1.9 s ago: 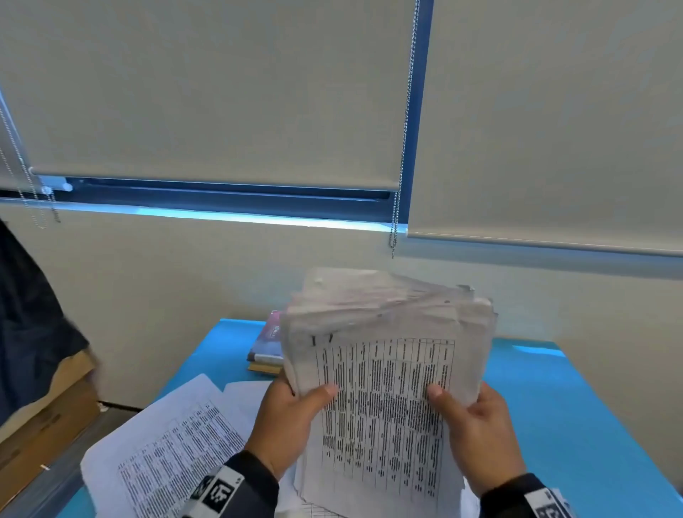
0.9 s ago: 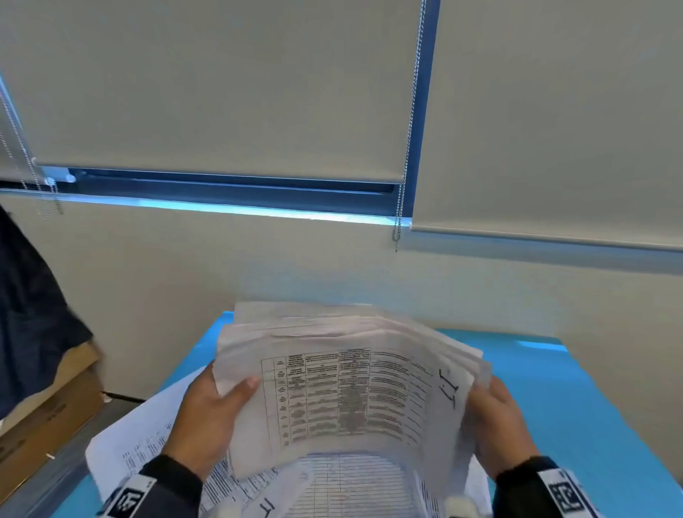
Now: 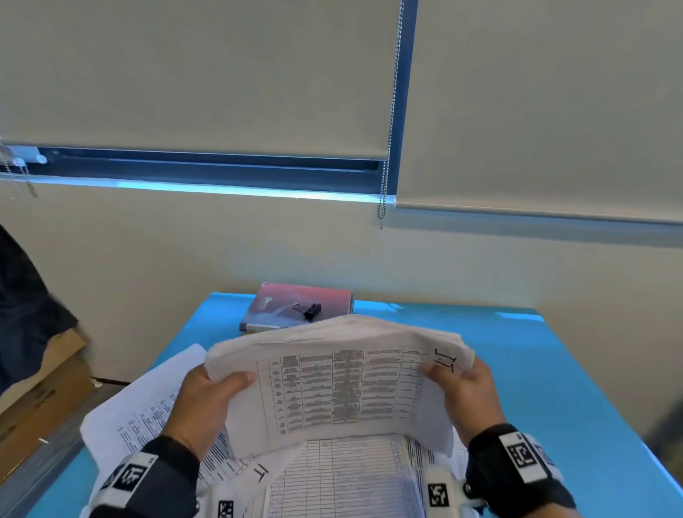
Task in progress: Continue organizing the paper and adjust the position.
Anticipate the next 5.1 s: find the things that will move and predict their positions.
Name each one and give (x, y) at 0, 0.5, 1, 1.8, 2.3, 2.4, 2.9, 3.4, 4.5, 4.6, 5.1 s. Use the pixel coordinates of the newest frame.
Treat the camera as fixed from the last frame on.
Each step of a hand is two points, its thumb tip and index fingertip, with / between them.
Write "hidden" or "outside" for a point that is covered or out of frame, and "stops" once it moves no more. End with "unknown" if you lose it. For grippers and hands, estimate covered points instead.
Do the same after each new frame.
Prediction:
thick stack of printed papers: (341, 385) (346, 388) (353, 357) (343, 355) (375, 360) (387, 361) (412, 359) (438, 361) (473, 365) (481, 362) (456, 337)
thin bunch of printed sheets marked IT: (160, 427) (160, 427) (160, 427) (160, 427) (204, 445) (205, 444) (206, 450) (187, 449) (327, 436) (328, 432) (328, 393)
left hand: (259, 376)/(256, 363) (277, 344)/(277, 285) (331, 316)/(313, 334) (299, 356)/(304, 351) (206, 373)/(199, 353) (175, 399)/(161, 364) (144, 436)/(125, 397) (118, 398)/(118, 401) (319, 380)/(331, 347) (322, 372)/(326, 361) (300, 303)/(290, 306)
right hand: (423, 367)/(426, 356) (429, 392)/(416, 373) (433, 353)/(456, 344) (377, 363)/(384, 377) (412, 356)/(416, 369) (423, 359)/(424, 371) (446, 365)/(443, 370) (469, 365)/(466, 367) (505, 376)/(503, 383) (512, 374)/(508, 378) (471, 357)/(468, 366)

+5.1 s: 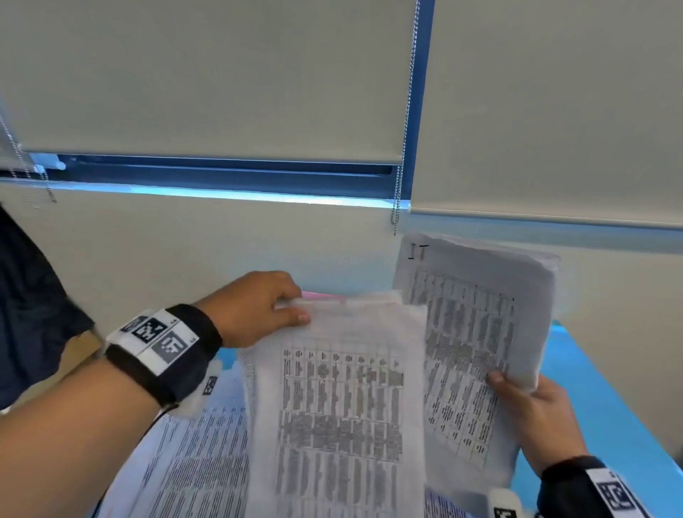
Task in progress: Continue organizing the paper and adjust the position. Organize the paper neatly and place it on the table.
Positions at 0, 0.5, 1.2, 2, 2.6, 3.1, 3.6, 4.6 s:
thick stack of printed papers: (475, 352) (400, 294) (395, 380) (401, 351) (404, 386) (420, 375) hidden hidden
thin bunch of printed sheets marked IT: (339, 417) (356, 410) hidden hidden hidden hidden hidden hidden
bunch of printed sheets marked Admin: (192, 459) (192, 459) (192, 459) (192, 459) (192, 459) (251, 439) hidden hidden
left hand: (311, 316)/(301, 318) (346, 297)/(337, 297) (323, 320)/(281, 251) (341, 357)/(345, 327) (350, 385)/(349, 384) (284, 372)/(297, 352) unknown
right hand: (492, 375)/(488, 384) (414, 401)/(409, 415) (435, 382)/(426, 366) (436, 349)/(431, 361) (432, 393)/(424, 365) (449, 387)/(444, 376) unknown

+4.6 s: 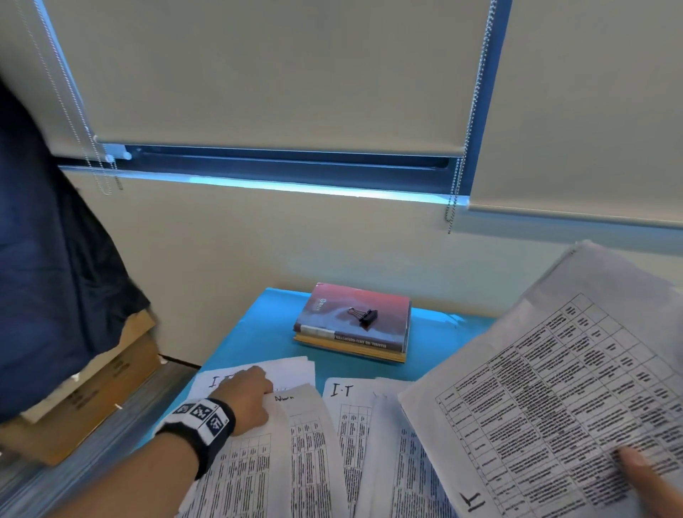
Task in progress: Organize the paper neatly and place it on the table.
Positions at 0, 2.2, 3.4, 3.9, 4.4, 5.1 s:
thick stack of printed papers: hidden hidden (424, 395) (416, 377) (401, 378) (426, 308)

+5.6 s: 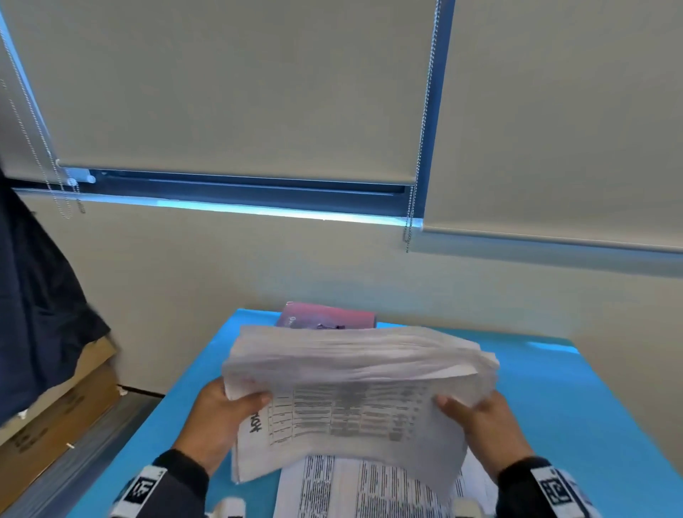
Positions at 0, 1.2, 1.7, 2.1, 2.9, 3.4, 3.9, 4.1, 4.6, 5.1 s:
thick stack of printed papers: (357, 404) (356, 410) (350, 405) (332, 398) (333, 385) (308, 371) (199, 409) stops
fanned pile of printed sheets: (374, 489) (374, 489) (374, 489) (374, 489) (374, 489) (374, 489) (380, 460) (380, 462) (383, 480) (377, 501)
left hand: (272, 396)/(270, 378) (221, 354)/(259, 372) (219, 354)/(261, 355) (332, 361)/(333, 349) (307, 375)/(302, 365) (265, 371)/(274, 366) (173, 432)/(177, 402) (181, 427)/(189, 405) (183, 428)/(193, 409) (182, 427)/(190, 412)
right hand: (438, 402)/(437, 387) (445, 405)/(440, 383) (432, 405)/(428, 386) (395, 366)/(384, 351) (367, 403)/(364, 376) (362, 407)/(363, 384) (401, 446)/(409, 400) (405, 439)/(415, 414) (417, 449)/(408, 446) (404, 456)/(413, 437)

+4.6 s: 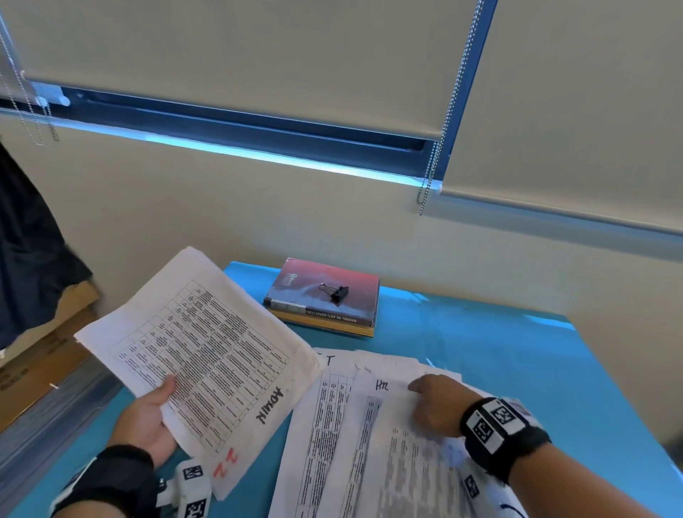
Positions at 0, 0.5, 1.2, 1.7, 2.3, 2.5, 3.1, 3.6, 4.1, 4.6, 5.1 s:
thick stack of printed papers: (203, 365) (200, 362) (202, 365) (201, 364) (204, 366) (203, 367) (205, 367) (205, 370) (208, 369) (220, 373) (250, 318)
fanned pile of printed sheets: (386, 440) (379, 458) (376, 444) (383, 451) (436, 448) (438, 451) (443, 458) (438, 446) (428, 441) (434, 436) (443, 402)
left hand: (179, 379)/(189, 361) (178, 378)/(187, 364) (177, 377)/(185, 363) (177, 377)/(184, 362) (178, 379)/(189, 364) (179, 379)/(190, 365) (183, 380)/(191, 366) (180, 380)/(186, 362) (182, 378)/(188, 361) (188, 380)/(198, 363) (219, 307)/(230, 295)
right hand: (420, 412)/(409, 408) (405, 418)/(415, 400) (397, 387)/(387, 370) (436, 405)/(418, 379) (467, 389)/(461, 383) (460, 388)/(461, 389) (486, 423)/(482, 401) (461, 398)/(460, 390) (440, 397)/(440, 367) (452, 384)/(447, 378) (463, 334)/(452, 327)

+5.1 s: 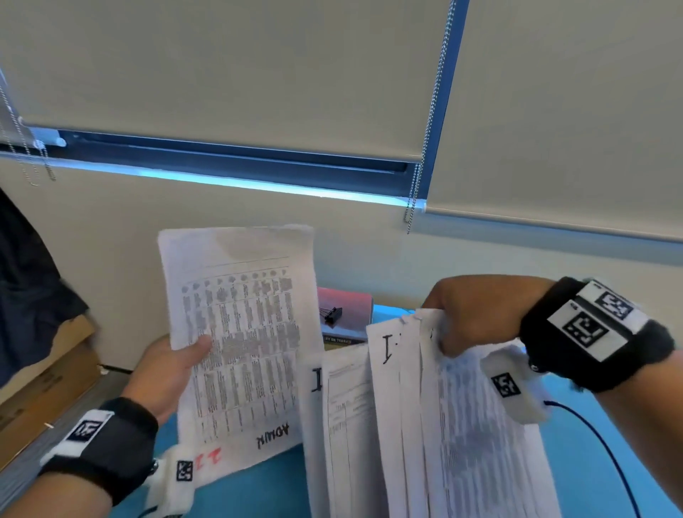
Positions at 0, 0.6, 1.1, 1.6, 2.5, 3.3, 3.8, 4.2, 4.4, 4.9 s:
thick stack of printed papers: (243, 347) (321, 353) (382, 373) (385, 374) (356, 371) (352, 338) (344, 356) (348, 387) (354, 395) (346, 398)
fanned pile of printed sheets: (432, 422) (383, 377) hidden hidden hidden hidden hidden hidden hidden hidden
left hand: (212, 337)/(222, 326) (297, 334)/(315, 354) (327, 376)/(323, 361) (335, 383)/(329, 368) (309, 376)/(305, 341) (269, 357)/(272, 331) (261, 369)/(258, 348) (241, 326)/(248, 351) (249, 335)/(250, 355) (250, 334)/(249, 358)
right hand: (448, 353)/(438, 346) (399, 277)/(391, 276) (388, 280)/(400, 252) (388, 276)/(418, 257) (408, 355)/(409, 333) (430, 358)/(427, 339) (425, 348)/(430, 333) (440, 366)/(444, 313) (453, 358)/(456, 315) (413, 382)/(398, 327)

